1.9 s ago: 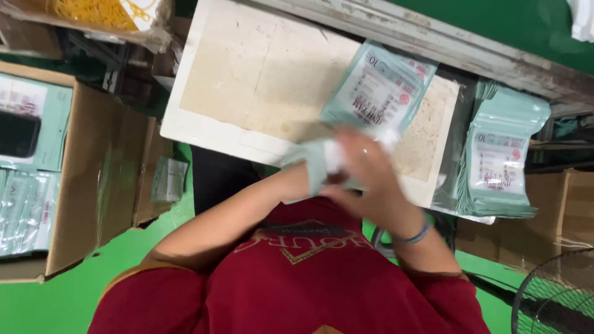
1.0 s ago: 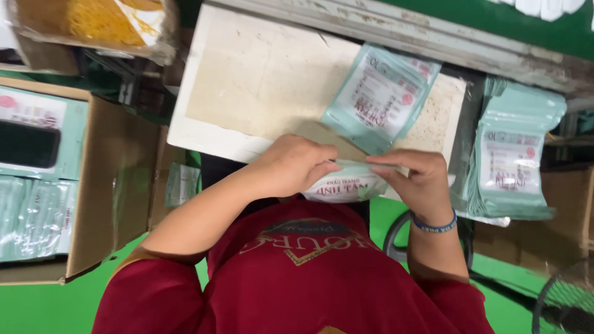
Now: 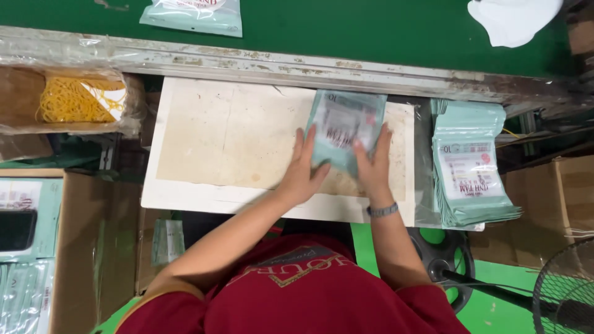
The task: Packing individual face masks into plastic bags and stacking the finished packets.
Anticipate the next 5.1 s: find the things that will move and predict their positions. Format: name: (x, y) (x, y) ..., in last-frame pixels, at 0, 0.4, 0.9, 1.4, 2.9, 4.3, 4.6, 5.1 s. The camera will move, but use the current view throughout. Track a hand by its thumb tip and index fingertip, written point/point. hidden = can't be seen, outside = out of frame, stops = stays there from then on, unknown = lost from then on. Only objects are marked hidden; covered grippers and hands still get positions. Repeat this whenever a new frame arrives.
stack of white face masks: (513, 19) (513, 19) (513, 19) (513, 19) (513, 19) (441, 10) outside outside
left hand: (327, 167)/(309, 128) (321, 147)/(302, 115) (272, 164)/(258, 133) (267, 165)/(255, 138) (262, 165)/(258, 145) (261, 160)/(257, 140) (276, 88)/(269, 66) (330, 2)/outside
right hand: (355, 144)/(384, 126) (361, 131)/(380, 115) (372, 145)/(377, 131) (363, 152)/(370, 140) (356, 153)/(369, 138) (450, 36)/(469, 31) (324, 32)/(335, 24) (328, 25)/(333, 10)

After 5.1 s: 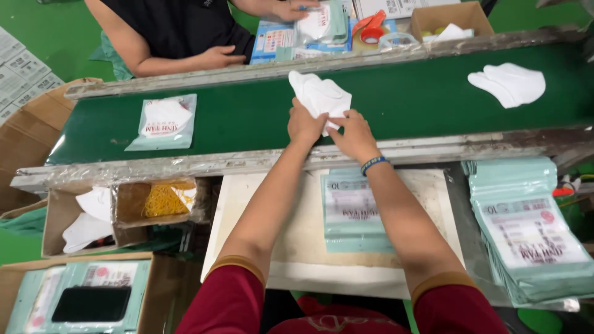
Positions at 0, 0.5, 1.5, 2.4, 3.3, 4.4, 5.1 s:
stack of white face masks: (321, 96) (295, 217) (307, 266) (365, 265) (313, 229) (321, 227) hidden
teal printed plastic bag: hidden hidden (351, 199) (353, 202) (333, 237) (301, 237) (330, 298)
left hand: (327, 115)/(297, 104) (291, 240)/(269, 187) (295, 290)/(294, 273) (364, 263)/(362, 222) (302, 231)/(305, 218) (312, 238)/(324, 232) (314, 291)/(313, 273)
right hand: (328, 131)/(331, 120) (323, 243)/(308, 217) (309, 290)/(302, 261) (369, 204)/(361, 194) (344, 217)/(331, 210) (298, 282)/(289, 252) (332, 289)/(328, 281)

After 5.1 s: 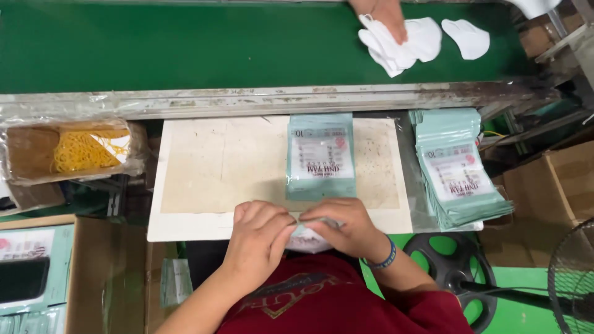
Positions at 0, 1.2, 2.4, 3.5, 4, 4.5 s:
teal printed plastic bag: (311, 236) (174, 51) (136, 47) stops
left hand: (292, 229)/(291, 212) (157, 69)/(155, 66) (238, 185)/(222, 165) (238, 188)/(228, 174) stops
right hand: (309, 225)/(305, 219) (449, 248)/(430, 157) unknown

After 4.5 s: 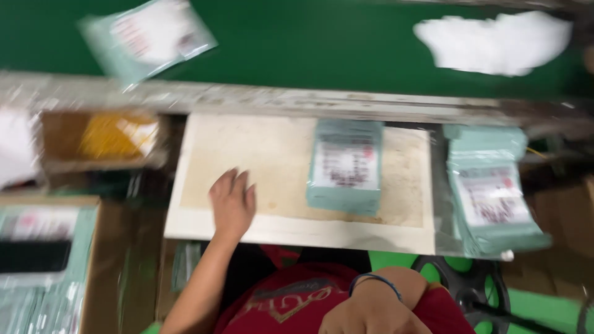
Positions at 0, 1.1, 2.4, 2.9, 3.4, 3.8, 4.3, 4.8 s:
stack of white face masks: (492, 44) (306, 43) (240, 239) (286, 249) (288, 260) (334, 254) (309, 246) (264, 241)
teal printed plastic bag: (345, 171) (345, 171) (345, 171) (345, 171) (340, 172) (341, 167) (335, 184) (326, 198)
left hand: (251, 187)/(244, 173) (281, 36)/(249, 47) (276, 217)/(267, 183) (292, 249)/(279, 198) (290, 246)/(296, 218) (340, 252)/(345, 210) (322, 230)/(326, 205) (294, 203)/(293, 193)

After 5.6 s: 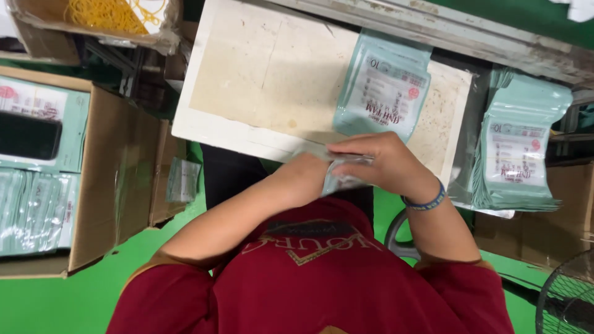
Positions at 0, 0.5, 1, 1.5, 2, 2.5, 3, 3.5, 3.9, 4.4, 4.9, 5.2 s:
teal printed plastic bag: (336, 171) (352, 177) (334, 56) outside stops
left hand: (331, 183)/(336, 171) (339, 163)/(329, 156) (278, 59)/(281, 65) (271, 96)/(261, 71) (284, 112)/(276, 86) (283, 114)/(277, 91) (283, 114)/(278, 93) (282, 115)/(278, 94) (282, 115)/(278, 95) stops
right hand: (340, 172)/(343, 133) (359, 158)/(359, 154) (465, 117)/(463, 101) (410, 130)/(431, 117) (392, 138)/(418, 123) (389, 139)/(416, 124) (388, 138)/(416, 122) (388, 139)/(416, 124) (388, 139)/(416, 124) (388, 138)/(414, 123) (389, 137)/(411, 121) (384, 138)/(412, 124)

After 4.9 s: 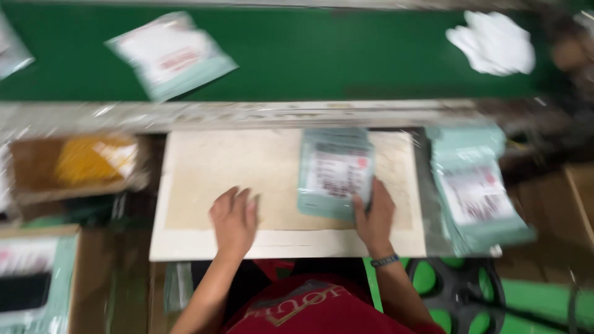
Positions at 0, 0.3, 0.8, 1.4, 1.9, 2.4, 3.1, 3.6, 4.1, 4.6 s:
stack of white face masks: (492, 43) (492, 43) (492, 43) (293, 52) (313, 69) (250, 224) (246, 216) (262, 233) (242, 285) (268, 248)
teal printed plastic bag: (336, 178) (336, 178) (336, 178) (336, 178) (336, 178) (336, 178) (336, 178) (336, 178) (338, 168) (339, 166)
left hand: (254, 203)/(247, 191) (253, 203)/(247, 190) (254, 197)/(248, 185) (273, 50)/(244, 60) (306, 80)/(285, 47) (270, 224)/(250, 171) (280, 226)/(263, 187) (278, 216)/(274, 190) (267, 232)/(265, 216) (283, 233)/(286, 216)
right hand: (356, 195)/(372, 176) (354, 197)/(374, 178) (451, 60)/(486, 43) (306, 61)/(322, 51) (346, 64)/(344, 55) (287, 222)/(275, 187) (284, 221)/(284, 190) (293, 213)/(283, 188) (327, 171)/(322, 166) (339, 144)/(343, 142)

